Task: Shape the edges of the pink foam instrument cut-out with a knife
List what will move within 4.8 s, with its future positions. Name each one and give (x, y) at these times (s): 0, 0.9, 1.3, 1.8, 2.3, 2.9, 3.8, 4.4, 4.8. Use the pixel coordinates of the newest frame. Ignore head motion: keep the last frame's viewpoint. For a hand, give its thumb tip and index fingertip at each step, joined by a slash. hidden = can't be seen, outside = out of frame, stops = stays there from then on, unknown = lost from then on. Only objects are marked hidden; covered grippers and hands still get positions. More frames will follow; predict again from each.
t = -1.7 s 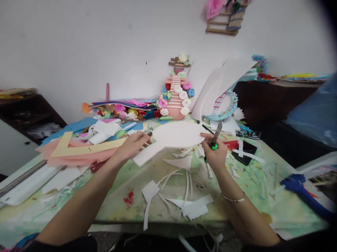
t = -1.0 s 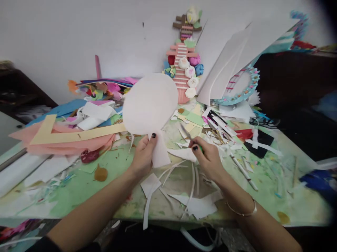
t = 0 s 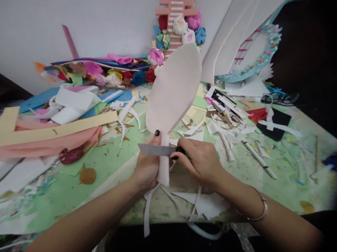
pale pink foam instrument cut-out: (173, 98) (174, 102) (174, 102) (173, 101) (174, 99) (167, 98) (171, 102) (174, 108) (174, 108)
green and black utility knife: (179, 152) (177, 152) (178, 152) (179, 151) (180, 151) (181, 147) stops
left hand: (164, 129)/(165, 142) (167, 133)/(165, 150) (173, 136)/(165, 154) (167, 133)/(163, 152) (166, 137)/(166, 155) (159, 131)/(161, 154) (168, 138)/(166, 158) (170, 143)/(168, 155) (169, 142)/(168, 154)
right hand: (172, 153)/(180, 154) (170, 153)/(179, 154) (171, 154)/(180, 155) (171, 153)/(180, 154) (173, 153)/(181, 154) (174, 149)/(183, 150) (172, 149)/(181, 151) (173, 147)/(182, 149) (173, 147)/(184, 148)

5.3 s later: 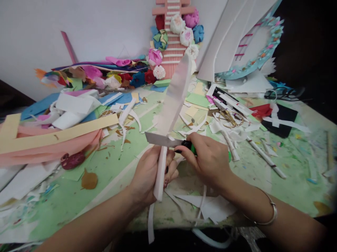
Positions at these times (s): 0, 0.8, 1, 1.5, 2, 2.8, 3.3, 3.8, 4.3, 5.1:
pale pink foam instrument cut-out: (173, 106) (164, 100) (173, 104) (184, 110) (181, 113) (171, 102) (130, 179) (131, 219) (130, 242) (132, 238)
green and black utility knife: (185, 145) (230, 124) (243, 119) (244, 119) (242, 120) (224, 135) (248, 119) (174, 180) (167, 179) (172, 170)
left hand: (167, 140)/(170, 156) (157, 142)/(150, 152) (157, 144)/(154, 154) (151, 124)/(181, 161) unknown
right hand: (175, 148)/(188, 147) (213, 113)/(216, 117) (220, 109)/(223, 108) (222, 112)/(233, 111) (220, 114)/(230, 111) (204, 128)/(217, 127) (268, 90)/(224, 109) (158, 197)/(181, 185) (155, 191)/(179, 183) (161, 182)/(181, 177)

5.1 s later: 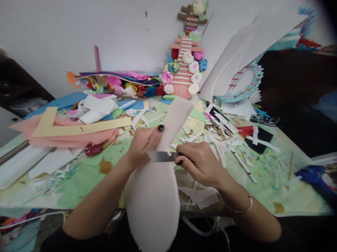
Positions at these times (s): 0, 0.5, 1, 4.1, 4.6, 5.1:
pale pink foam instrument cut-out: (154, 188) (151, 188) (149, 187) hidden (177, 200) (174, 196)
green and black utility knife: (178, 157) (179, 155) (182, 161) (191, 149) (191, 154) (189, 151)
right hand: (174, 159)/(181, 165) (176, 156)/(183, 163) (178, 160)/(189, 168) (191, 150)/(186, 148) (194, 154)/(186, 150) (192, 151)/(187, 150)

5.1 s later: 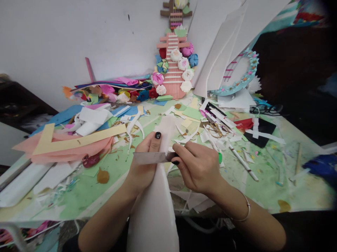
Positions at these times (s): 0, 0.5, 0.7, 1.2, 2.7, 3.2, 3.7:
pale pink foam instrument cut-out: (155, 209) (159, 210) (159, 211) (154, 212) hidden (148, 219) hidden
green and black utility knife: (174, 157) (173, 157) (172, 158) (173, 157) (174, 151) (171, 152) (175, 148)
right hand: (174, 158)/(174, 155) (172, 158)/(174, 158) (171, 159)/(174, 159) (173, 158)/(174, 155) (172, 153)/(172, 152) (169, 154)/(170, 151) (173, 149)/(173, 149)

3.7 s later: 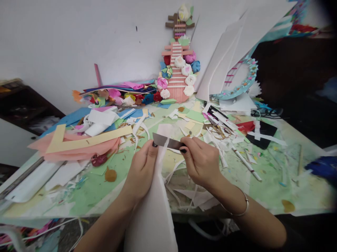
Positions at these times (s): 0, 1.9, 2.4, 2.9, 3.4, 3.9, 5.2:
pale pink foam instrument cut-out: hidden (152, 216) (153, 217) (144, 216) (147, 217) (141, 218) hidden
green and black utility knife: (183, 146) (185, 144) (178, 142) (182, 144) (173, 139) (175, 140) (194, 135)
right hand: (182, 147)/(180, 148) (184, 145)/(182, 146) (178, 143)/(176, 144) (181, 143)/(178, 146) (173, 139)/(172, 141) (176, 141)/(174, 143) (194, 134)/(190, 144)

